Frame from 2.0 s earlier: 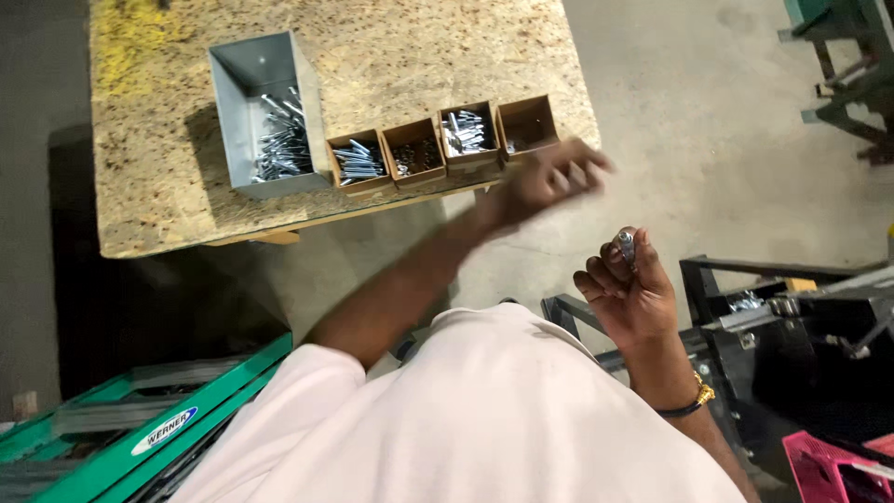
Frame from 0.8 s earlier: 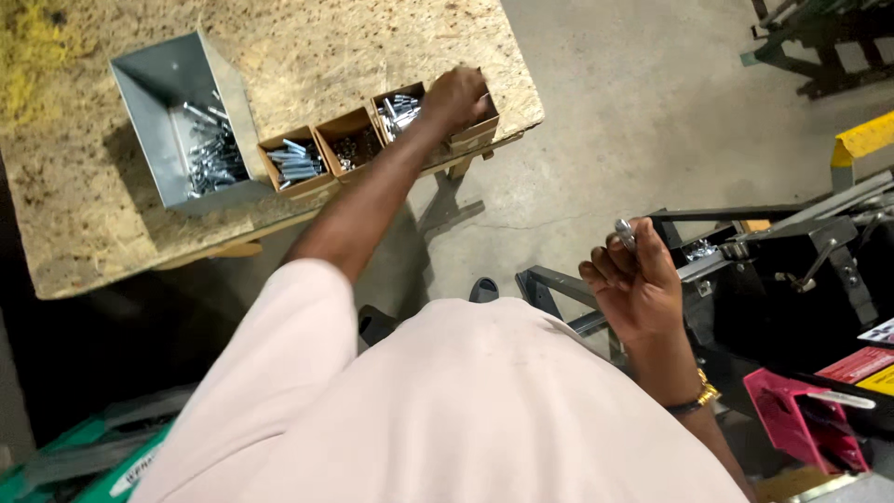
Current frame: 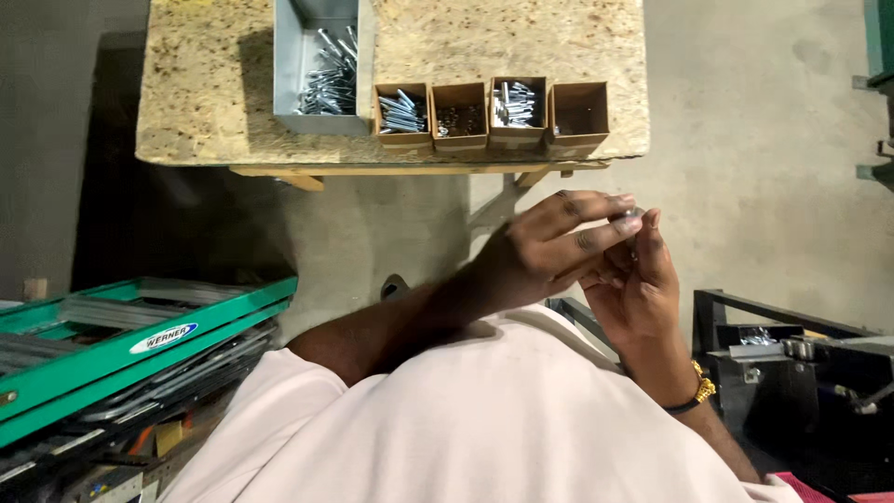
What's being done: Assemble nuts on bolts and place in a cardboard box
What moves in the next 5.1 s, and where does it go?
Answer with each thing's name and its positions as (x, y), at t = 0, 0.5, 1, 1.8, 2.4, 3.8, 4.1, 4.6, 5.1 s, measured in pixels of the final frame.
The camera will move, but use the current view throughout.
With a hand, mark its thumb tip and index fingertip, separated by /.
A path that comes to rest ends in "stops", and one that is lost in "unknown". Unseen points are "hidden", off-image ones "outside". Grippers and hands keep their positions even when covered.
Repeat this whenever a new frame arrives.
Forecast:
silver sleeved anchor bolt: (633, 238) (635, 249) (685, 304) (703, 299) (593, 265) (372, 438) (379, 471) (386, 470) (404, 428)
flat metal washer: (633, 212) (640, 239) (688, 301) (705, 295) (588, 263) (356, 415) (364, 445) (369, 430) (375, 415)
small hex nut: hidden hidden hidden hidden (545, 267) (319, 439) (314, 489) (325, 471) (335, 454)
left hand: (615, 245)/(640, 230) (541, 165)/(555, 155) (489, 112)/(491, 105) (467, 113)/(465, 111) (562, 285)/(548, 257) (327, 463)/(313, 436) outside/(308, 492) outside/(334, 479) (346, 468)/(329, 428)
right hand: (657, 220)/(621, 245) (656, 230)/(625, 255) (698, 284)/(669, 311) (715, 289)/(690, 306) (611, 249)/(602, 278) (379, 440)/(380, 414) (397, 464)/(401, 444) (419, 461)/(432, 458) (419, 432)/(410, 420)

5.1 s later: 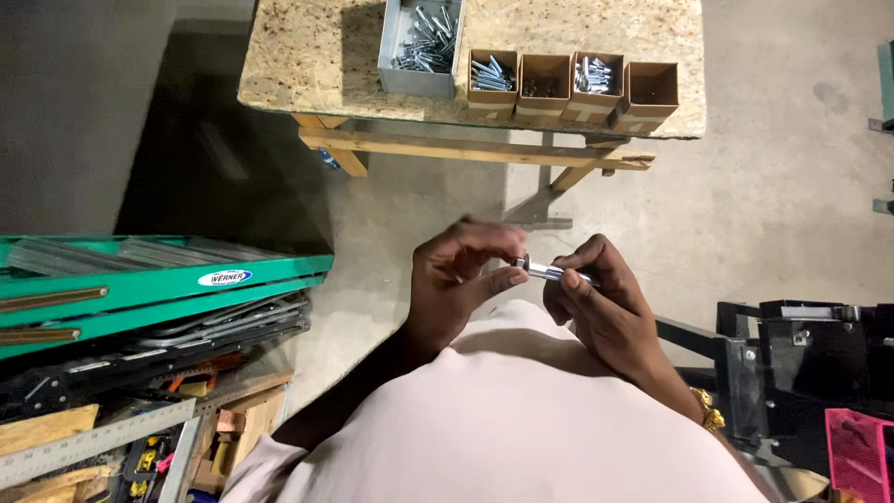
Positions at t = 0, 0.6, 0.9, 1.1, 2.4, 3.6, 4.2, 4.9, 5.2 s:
silver sleeved anchor bolt: (553, 272) (559, 269) (558, 268) (552, 269) (537, 259) (481, 234) (422, 60) hidden hidden
flat metal washer: (527, 263) (534, 259) (532, 258) (526, 259) (506, 250) (462, 218) hidden hidden hidden
small hex nut: (520, 261) (526, 255) (525, 255) (519, 258) (497, 245) (457, 214) hidden hidden hidden
left hand: (528, 274)/(518, 239) (523, 272)/(520, 253) (521, 262)/(514, 236) (500, 263)/(503, 239) (495, 234)/(498, 253) (452, 216)/(469, 214) (416, 62)/(424, 57) (497, 108)/(504, 102) (508, 116)/(511, 95)
right hand: (570, 273)/(558, 268) (573, 270)/(562, 266) (571, 269)/(562, 266) (566, 272)/(557, 267) (544, 261)/(544, 262) (507, 250)/(529, 223) (641, 246)/(637, 244) (673, 162)/(668, 165) (659, 146)/(640, 138)

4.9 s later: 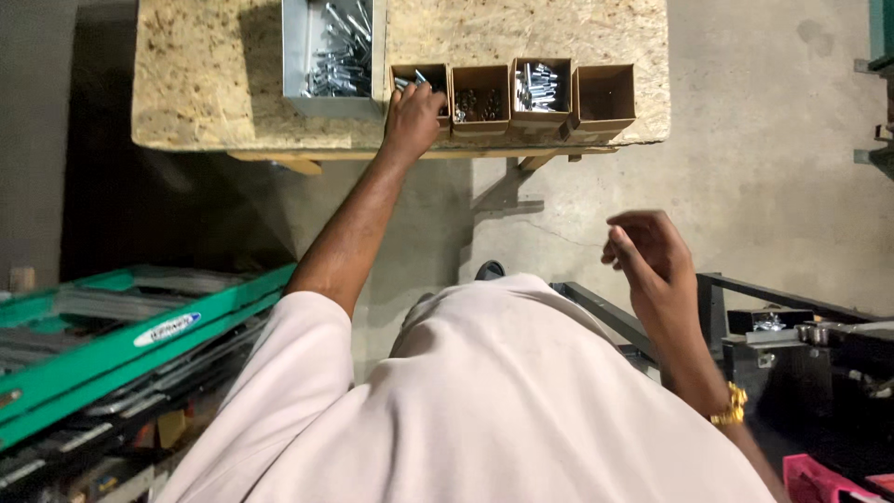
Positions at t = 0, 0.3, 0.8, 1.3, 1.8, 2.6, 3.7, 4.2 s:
left hand: (433, 114)/(440, 106) (447, 123)/(447, 98) (439, 123)/(435, 111) (434, 113)/(431, 104) (407, 54)/(404, 53) (439, 130)/(444, 135) (490, 96)/(487, 96) (483, 87)/(484, 95)
right hand: (613, 229)/(609, 227) (608, 177)/(586, 167) (554, 111)/(533, 89) (551, 95)/(538, 81) (586, 44)/(587, 47) (581, 95)/(586, 93) (605, 235)/(604, 236) (616, 236)/(615, 242)

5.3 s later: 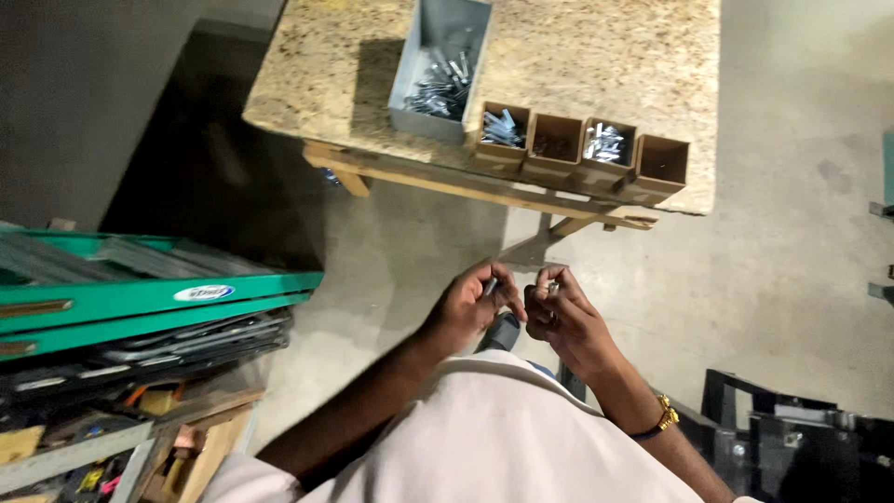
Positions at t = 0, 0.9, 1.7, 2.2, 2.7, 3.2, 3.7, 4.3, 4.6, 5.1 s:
silver threaded bolt: (552, 289) (518, 346) (512, 383) (517, 397) (504, 406) (515, 380) hidden hidden hidden hidden
silver metal sleeve: (490, 286) (436, 424) hidden hidden hidden hidden (510, 430) (503, 466) (480, 450) (451, 395)
left hand: (522, 291)/(520, 291) (458, 441)/(463, 443) (490, 431)/(465, 435) (512, 407)/(470, 417) (511, 412)/(468, 417) (519, 408)/(492, 411) (521, 489)/(514, 498) (497, 484)/outside (480, 483)/(454, 502) (459, 435)/(450, 435)
right hand: (537, 294)/(538, 281) (537, 348)/(516, 345) (546, 355)/(534, 350) (573, 368)/(544, 370) (509, 405)/(509, 399) (504, 383)/(517, 394) (534, 415)/(528, 389) (525, 446)/(502, 435) (489, 459)/(485, 427) (505, 370)/(473, 372)

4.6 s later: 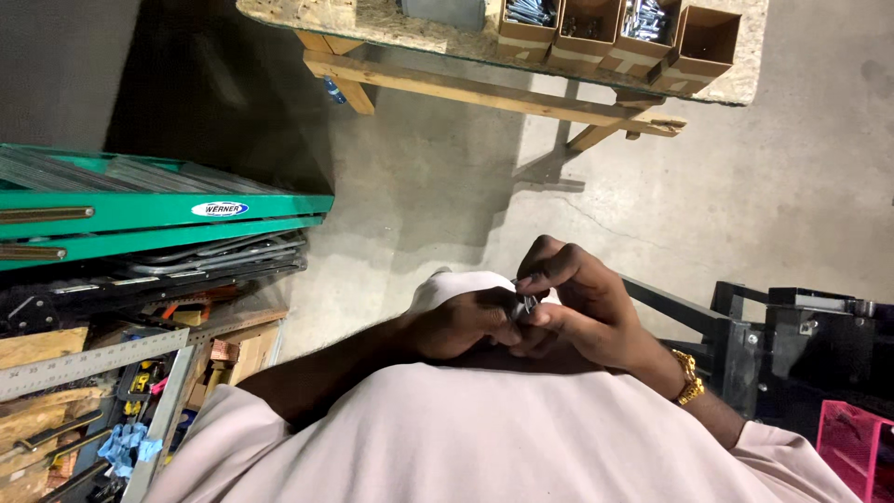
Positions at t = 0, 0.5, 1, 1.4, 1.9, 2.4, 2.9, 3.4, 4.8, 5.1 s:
silver threaded bolt: hidden hidden hidden hidden hidden hidden hidden (559, 299) (581, 256) (574, 256)
silver metal sleeve: (525, 305) (491, 263) (591, 292) (570, 251) (534, 247) (554, 297) (558, 303) (560, 306) (581, 259) (574, 259)
left hand: (527, 330)/(501, 349) (501, 298)/(490, 301) (600, 282)/(578, 271) (572, 254)/(557, 234) (577, 283)/(573, 261) (601, 305)/(592, 289) (592, 316)/(597, 292) (553, 215)/(542, 216) (578, 292)/(583, 286) (576, 312)/(587, 292)
right hand: (534, 313)/(528, 287) (546, 236)/(510, 245) (536, 308)/(528, 308) (591, 189)/(539, 210) (580, 167)/(547, 202) (572, 174)/(508, 207) (600, 178)/(544, 204) (590, 186)/(541, 213) (634, 183)/(586, 182) (617, 184)/(568, 187)

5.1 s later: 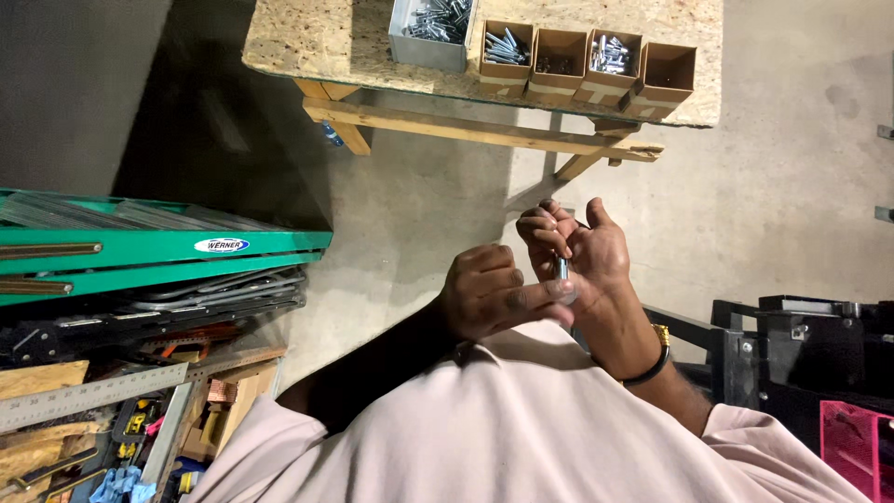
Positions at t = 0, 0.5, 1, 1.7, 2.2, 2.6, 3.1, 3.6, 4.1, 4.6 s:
silver threaded bolt: (562, 268) (529, 238) (540, 235) (543, 231) (545, 228) (541, 228) (544, 229) (547, 230) (550, 231) (545, 225)
silver metal sleeve: (562, 271) (530, 243) (543, 243) hidden hidden hidden hidden hidden hidden (551, 236)
flat metal washer: (566, 295) (521, 209) (536, 227) (540, 227) stops
small hex nut: hidden hidden (472, 212) (504, 220) (518, 211) hidden hidden hidden (546, 222) (541, 214)
left hand: (561, 310)/(569, 288) (518, 217)/(511, 185) (474, 216)/(498, 191) (541, 236)/(520, 204) (528, 223)/(522, 185) (545, 233)/(536, 225) (547, 241)/(530, 208) (545, 232)/(539, 211) (539, 241)/(543, 203) (530, 230)/(518, 156)
right hand: (596, 199)/(549, 202) (564, 196)/(513, 219) (554, 217)/(525, 218) (553, 215)/(535, 206) (557, 214)/(539, 204) (546, 225)/(532, 215) (553, 225)/(540, 218) (544, 216)/(531, 218) (558, 211)/(547, 210) (560, 208)/(539, 209)

